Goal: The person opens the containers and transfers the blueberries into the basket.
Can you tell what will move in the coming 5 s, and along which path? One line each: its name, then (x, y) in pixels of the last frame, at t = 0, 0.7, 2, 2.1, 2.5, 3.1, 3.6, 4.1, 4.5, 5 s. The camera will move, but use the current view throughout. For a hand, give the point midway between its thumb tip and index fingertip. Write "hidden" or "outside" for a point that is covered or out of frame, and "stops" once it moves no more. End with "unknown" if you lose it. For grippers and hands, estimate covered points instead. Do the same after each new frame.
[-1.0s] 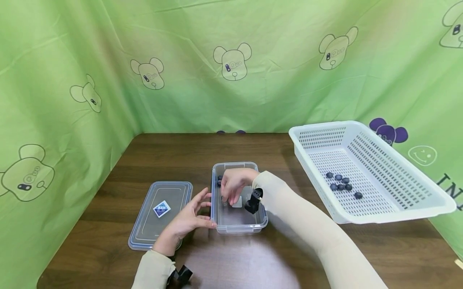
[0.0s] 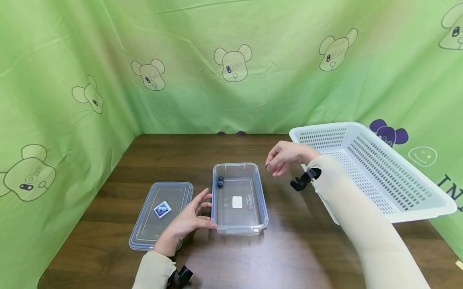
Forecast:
blueberry: hidden (308, 153) (336, 179) (335, 179) (331, 180) stops

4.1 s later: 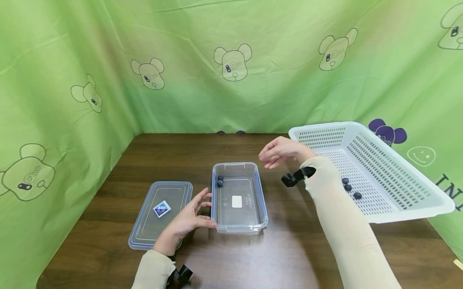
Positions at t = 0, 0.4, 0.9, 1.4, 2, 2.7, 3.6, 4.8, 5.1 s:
blueberry: (220, 184) (220, 184) (220, 184) (219, 185) (219, 185) (245, 172) (300, 153) (341, 180) (339, 181)
right hand: (273, 160) (252, 173) (237, 184) (231, 189) (231, 187) (257, 173) (312, 154) (353, 179) (352, 180)

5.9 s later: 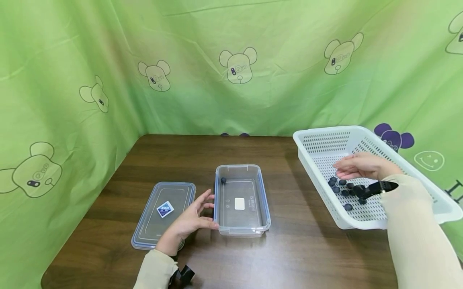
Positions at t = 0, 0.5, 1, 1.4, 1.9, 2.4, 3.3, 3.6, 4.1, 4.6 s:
blueberry: (223, 181) (223, 181) (223, 181) (223, 181) (223, 181) (223, 186) (233, 181) (247, 170) (275, 160) (312, 154)
right hand: (347, 168) (313, 155) (268, 169) (247, 180) (239, 185) (235, 189) (244, 182) (259, 172) (288, 162) (324, 156)

